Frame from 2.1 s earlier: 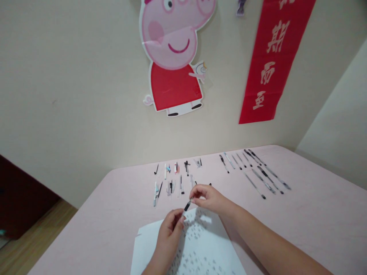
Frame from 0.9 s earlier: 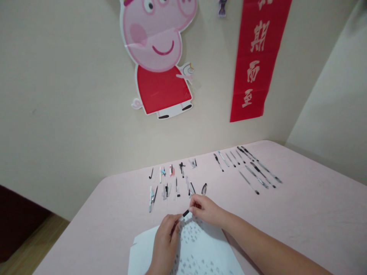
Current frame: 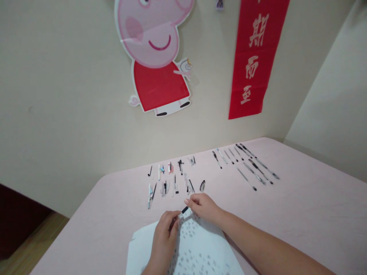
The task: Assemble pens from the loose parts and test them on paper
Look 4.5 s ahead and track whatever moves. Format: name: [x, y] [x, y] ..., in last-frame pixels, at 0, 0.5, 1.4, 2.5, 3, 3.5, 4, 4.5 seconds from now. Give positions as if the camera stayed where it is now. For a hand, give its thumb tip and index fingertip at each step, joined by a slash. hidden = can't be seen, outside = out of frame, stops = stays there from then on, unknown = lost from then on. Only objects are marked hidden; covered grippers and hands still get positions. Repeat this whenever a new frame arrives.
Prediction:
clear pen with black grip: [179, 215] [179, 216] [179, 217] [175, 215] [182, 216] [195, 232] [205, 211] [211, 222]
left hand: [178, 220]/[182, 215] [178, 221]/[182, 215] [177, 220]/[182, 215] [177, 217]/[176, 212] [182, 221]/[182, 215] [172, 212]/[176, 216] [178, 217]/[180, 215] [180, 225]/[185, 218]
right hand: [186, 201]/[194, 210] [186, 203]/[195, 209] [187, 206]/[191, 211] [186, 210]/[184, 212] [187, 215]/[179, 208] [180, 234]/[173, 233] [193, 229]/[190, 228] [203, 233]/[198, 234]

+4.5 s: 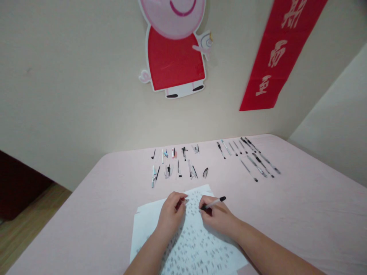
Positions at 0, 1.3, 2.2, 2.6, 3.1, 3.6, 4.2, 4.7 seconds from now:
left hand: [183, 203]/[189, 198] [193, 217]/[197, 208] stops

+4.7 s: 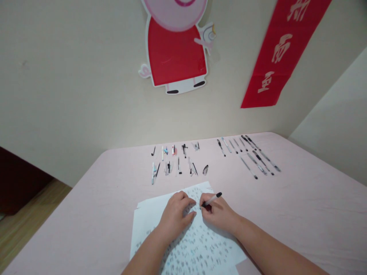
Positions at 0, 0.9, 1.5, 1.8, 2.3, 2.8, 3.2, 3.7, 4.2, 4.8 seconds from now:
clear pen with black grip: [211, 200] [222, 194] [214, 180] [207, 174] [211, 176] [196, 204] [207, 181] [203, 183] [196, 183] [191, 183]
clear pen cap with black clip: [205, 170] [205, 170] [205, 170] [206, 168] [203, 165] [183, 192] [178, 190] stops
left hand: [193, 213]/[197, 205] [193, 213]/[196, 205] [192, 209]/[195, 205] [190, 207]/[195, 205] [187, 201]/[191, 194] [184, 192]/[185, 190] [175, 185]/[178, 191] [178, 187]/[179, 192] [184, 193]/[184, 192] [182, 191]/[182, 191]
right hand: [206, 209]/[202, 210] [206, 191]/[202, 192] [210, 175]/[209, 171] [204, 169]/[206, 165] [204, 170]/[205, 167] [186, 198]/[183, 193] [193, 177]/[187, 181] [188, 184]/[190, 183] [186, 185]/[190, 187] [204, 166]/[196, 167]

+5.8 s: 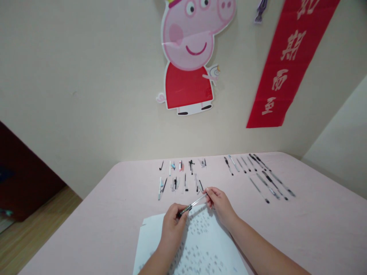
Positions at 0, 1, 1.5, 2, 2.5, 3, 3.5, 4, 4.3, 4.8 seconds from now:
clear pen with black grip: [194, 205] [195, 207] [224, 187] [248, 190] stops
clear pen cap with black clip: [183, 212] [182, 206] [219, 176] [242, 180] stops
clear pen barrel: [196, 183] [196, 183] [196, 183] [196, 183] [196, 183] [196, 183] [196, 183] [196, 181] [192, 184] [183, 202]
left hand: [187, 211]/[189, 211] [185, 204]/[183, 204] [187, 206]/[183, 202] [189, 208]/[185, 203] [188, 209]/[185, 203] [188, 209]/[185, 204] [182, 204]/[184, 203] [182, 203]/[184, 202] [184, 205]/[183, 201] [185, 207]/[189, 203]
right hand: [205, 188]/[203, 194] [197, 207]/[195, 208] [225, 187]/[225, 189] [250, 190]/[249, 189] [247, 188]/[250, 188] [226, 189]/[224, 191] [199, 186]/[196, 175] [194, 186]/[194, 172] [190, 189]/[191, 178] [188, 199]/[182, 198]

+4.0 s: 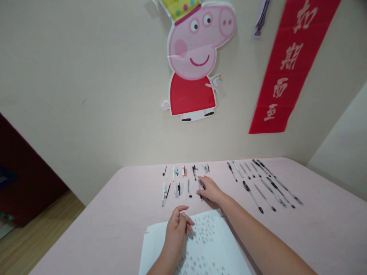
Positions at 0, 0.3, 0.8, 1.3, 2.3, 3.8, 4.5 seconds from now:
clear pen barrel: [200, 187] [197, 190] [189, 209] [184, 212] [186, 212] stops
right hand: [198, 192]/[198, 177] [194, 195]/[195, 184] [193, 206]/[186, 204] [208, 198]/[199, 195] [207, 196]/[203, 197] [190, 210]/[190, 211] [204, 199]/[199, 194]

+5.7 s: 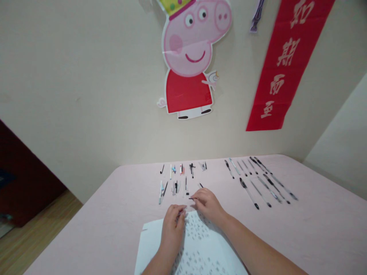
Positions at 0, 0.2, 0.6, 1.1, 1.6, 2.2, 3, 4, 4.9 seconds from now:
thin pen part with black end: [193, 199] [191, 202] [187, 206] [187, 208] [185, 209] hidden hidden hidden hidden
black ink refill: [202, 186] [202, 186] [202, 186] [202, 186] [202, 186] [202, 186] [204, 187] [199, 184] [196, 196]
right hand: [195, 200]/[190, 200] [194, 201]/[189, 203] [191, 205]/[186, 207] [191, 207]/[188, 209] [187, 207]/[186, 210] [212, 189]/[206, 188] [210, 191]/[206, 187] [199, 189]/[197, 186] [199, 189]/[195, 192]

